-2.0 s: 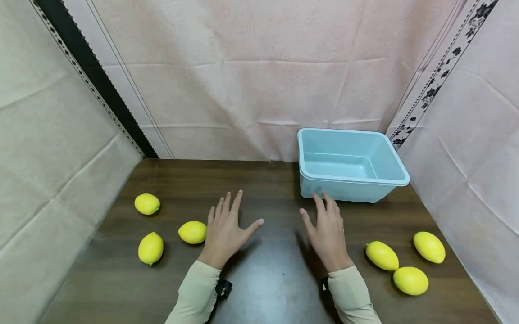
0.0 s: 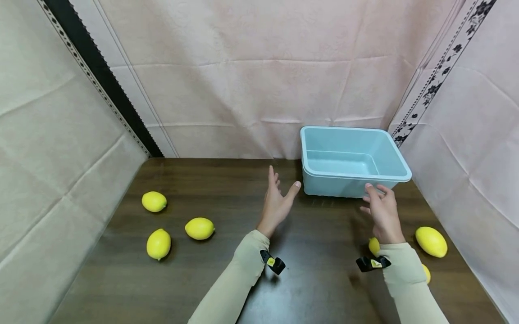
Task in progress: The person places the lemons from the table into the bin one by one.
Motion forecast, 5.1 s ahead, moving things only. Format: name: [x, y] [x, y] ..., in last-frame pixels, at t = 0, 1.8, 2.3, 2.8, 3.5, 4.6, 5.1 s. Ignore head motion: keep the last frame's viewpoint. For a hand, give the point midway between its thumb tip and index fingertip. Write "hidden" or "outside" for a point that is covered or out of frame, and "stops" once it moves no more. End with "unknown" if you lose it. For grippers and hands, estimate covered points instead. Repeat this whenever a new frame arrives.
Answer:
light blue plastic bin: [353, 161] [352, 160] [352, 163] [345, 167] [338, 171] [330, 178] [326, 180]
left hand: [283, 172] [306, 165] [305, 165] [297, 169] [287, 173] [275, 178] [270, 182]

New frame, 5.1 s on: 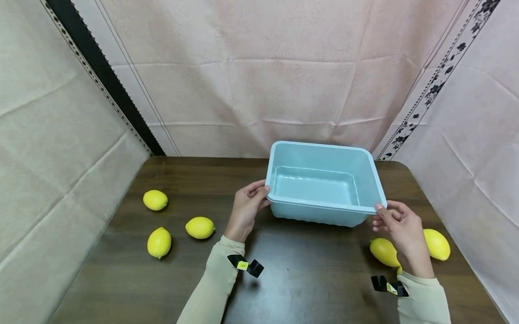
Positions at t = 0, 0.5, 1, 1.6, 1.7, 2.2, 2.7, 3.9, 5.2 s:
light blue plastic bin: [324, 183] [314, 187] [305, 190] [294, 194] [292, 194] [286, 196] [280, 198] [272, 203] [272, 204]
left hand: [267, 184] [258, 190] [248, 193] [235, 200] [233, 201] [225, 203] [218, 205] [212, 209] [217, 187]
right hand: [376, 204] [371, 208] [362, 210] [350, 217] [347, 218] [339, 220] [332, 222] [336, 233] [375, 243]

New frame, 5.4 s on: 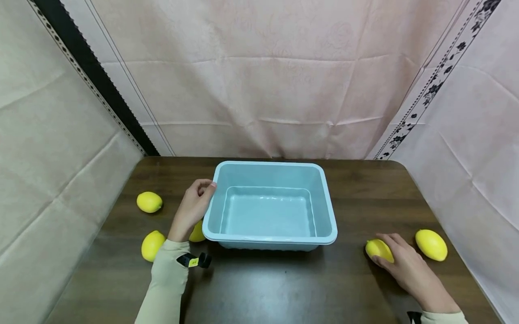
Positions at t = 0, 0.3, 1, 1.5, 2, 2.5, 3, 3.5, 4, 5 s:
yellow lemon: [379, 252] [373, 255] [362, 256] [356, 258] [353, 256] [363, 237] [365, 228] [352, 218] [338, 208] [317, 204]
right hand: [372, 247] [364, 251] [352, 252] [345, 257] [343, 253] [354, 235] [352, 222] [341, 213] [327, 205] [310, 203]

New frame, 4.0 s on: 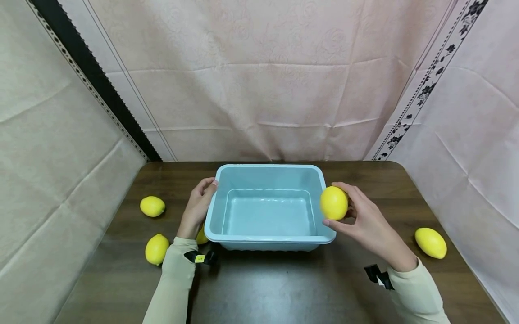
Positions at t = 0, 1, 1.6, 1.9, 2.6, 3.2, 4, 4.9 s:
yellow lemon: [334, 203] [315, 201] [306, 203] [305, 205] [294, 229] stops
right hand: [326, 204] [309, 202] [300, 205] [298, 208] [296, 211] [298, 209] [331, 210] [377, 245]

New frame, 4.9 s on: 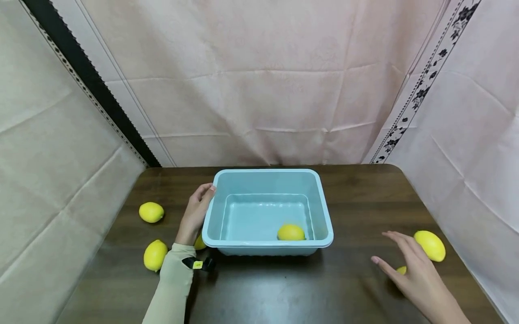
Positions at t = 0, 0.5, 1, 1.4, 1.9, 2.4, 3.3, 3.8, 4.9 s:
yellow lemon: [407, 275] [407, 275] [407, 279] [409, 282] [408, 280] [405, 278] [395, 273] [391, 264] [376, 238]
right hand: [375, 247] [388, 262] [395, 269] [400, 273] [402, 272] [399, 274] [388, 269] [383, 260] [367, 235]

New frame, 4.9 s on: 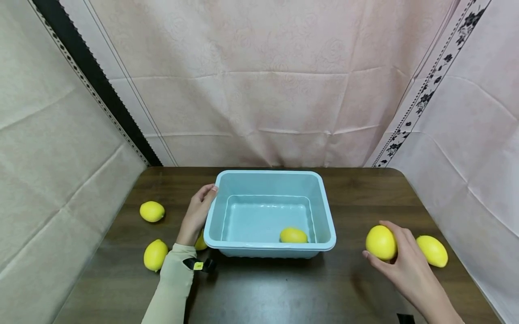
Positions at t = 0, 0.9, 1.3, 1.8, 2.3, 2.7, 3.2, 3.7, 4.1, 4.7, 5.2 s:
yellow lemon: [381, 243] [360, 219] [347, 207] [334, 202] [321, 195] [319, 190] [313, 189] [305, 189] [303, 190] [303, 191] [289, 215]
right hand: [369, 239] [350, 216] [337, 206] [325, 201] [314, 196] [312, 190] [306, 188] [298, 189] stops

